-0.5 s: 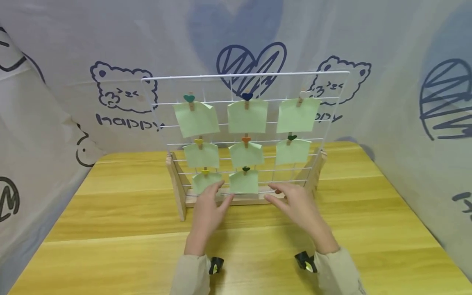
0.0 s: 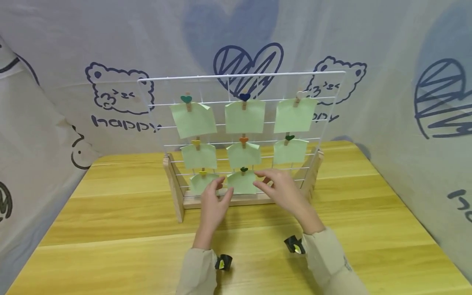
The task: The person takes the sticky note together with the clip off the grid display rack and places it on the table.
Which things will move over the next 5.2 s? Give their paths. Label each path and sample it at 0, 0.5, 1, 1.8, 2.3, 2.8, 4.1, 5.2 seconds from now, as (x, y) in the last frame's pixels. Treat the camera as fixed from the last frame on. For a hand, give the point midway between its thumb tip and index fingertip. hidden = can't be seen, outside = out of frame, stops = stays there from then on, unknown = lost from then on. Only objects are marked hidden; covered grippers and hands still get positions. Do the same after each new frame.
light green sticky note: (243, 184) (243, 184) (242, 185) (243, 186) (243, 185) (242, 186) (257, 200) (285, 217)
green heart wooden clip: (243, 170) (243, 170) (244, 170) (244, 169) (244, 170) (245, 171) (284, 191) (313, 208)
left hand: (228, 181) (229, 178) (228, 180) (229, 181) (229, 180) (229, 179) (242, 194) (269, 210)
right hand: (251, 177) (246, 172) (243, 169) (241, 169) (239, 169) (241, 169) (279, 185) (310, 201)

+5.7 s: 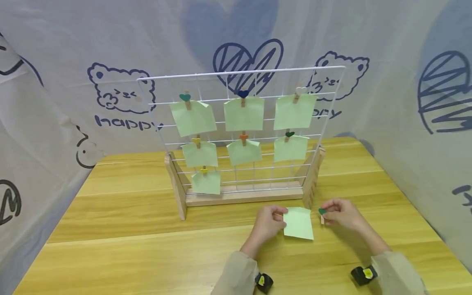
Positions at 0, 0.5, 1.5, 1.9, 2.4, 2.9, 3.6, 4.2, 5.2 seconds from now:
light green sticky note: (298, 223) (303, 225) (308, 227) (307, 229) stops
left hand: (282, 215) (287, 218) (291, 222) (291, 221) (285, 212) (264, 201) (239, 194) (222, 192) (199, 187)
right hand: (316, 209) (319, 213) (320, 214) (319, 213) (315, 205) (297, 199) (267, 190) (243, 185) (210, 177)

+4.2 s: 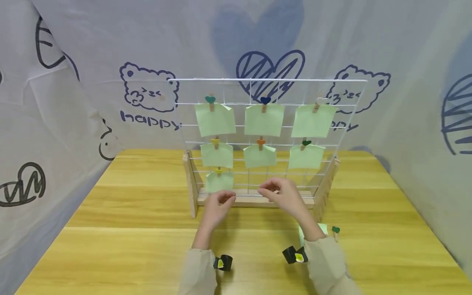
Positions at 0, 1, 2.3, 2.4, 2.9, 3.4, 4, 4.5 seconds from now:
left hand: (234, 193) (213, 186) (213, 180) (213, 180) stops
right hand: (256, 188) (224, 177) (217, 170) stops

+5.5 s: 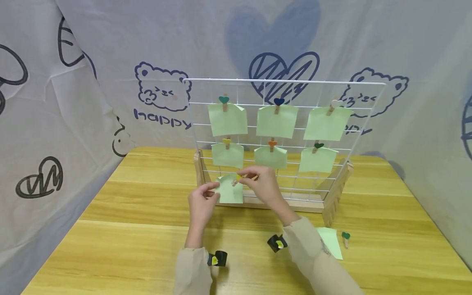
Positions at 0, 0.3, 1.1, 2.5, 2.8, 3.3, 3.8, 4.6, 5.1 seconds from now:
light green sticky note: (231, 189) (235, 193) (250, 198) (276, 217) (280, 220) (285, 223) stops
yellow heart wooden clip: (237, 179) (241, 184) (265, 190) (302, 215) (304, 218) (304, 223) stops
left hand: (219, 187) (223, 189) (236, 193) (264, 210) (267, 214) (271, 217) (273, 218) (271, 214) (274, 208)
right hand: (236, 175) (242, 178) (264, 184) (297, 207) (299, 211) (299, 216) (299, 216) (298, 214) (300, 206)

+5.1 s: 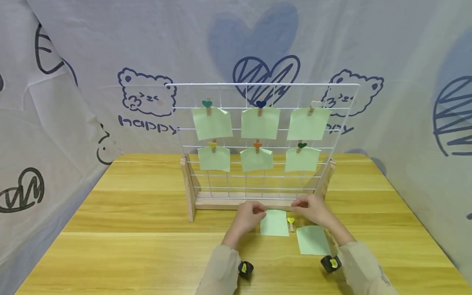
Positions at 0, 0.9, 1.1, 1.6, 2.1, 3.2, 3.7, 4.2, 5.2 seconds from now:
left hand: (263, 208) (273, 198) (276, 194) (279, 183) (281, 176) (284, 161) stops
right hand: (288, 205) (293, 184) (294, 178) (298, 160) (303, 146) (299, 140) (298, 139) (295, 142) (294, 142)

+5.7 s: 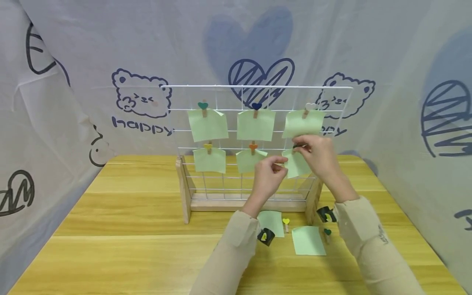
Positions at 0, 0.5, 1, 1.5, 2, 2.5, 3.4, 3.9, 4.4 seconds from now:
light green sticky note: (296, 165) (297, 164) (298, 165) (298, 166) (297, 168) (293, 172) (277, 180) (269, 184) (260, 185)
dark green heart wooden clip: (296, 147) (297, 148) (298, 148) (299, 148) (299, 147) (296, 151) (290, 162) (286, 169) (281, 176)
left hand: (283, 164) (282, 164) (281, 164) (280, 165) (280, 168) (275, 172) (261, 180) (254, 184) (246, 185)
right hand: (289, 145) (290, 145) (293, 144) (295, 143) (295, 142) (292, 147) (287, 161) (281, 168) (277, 174)

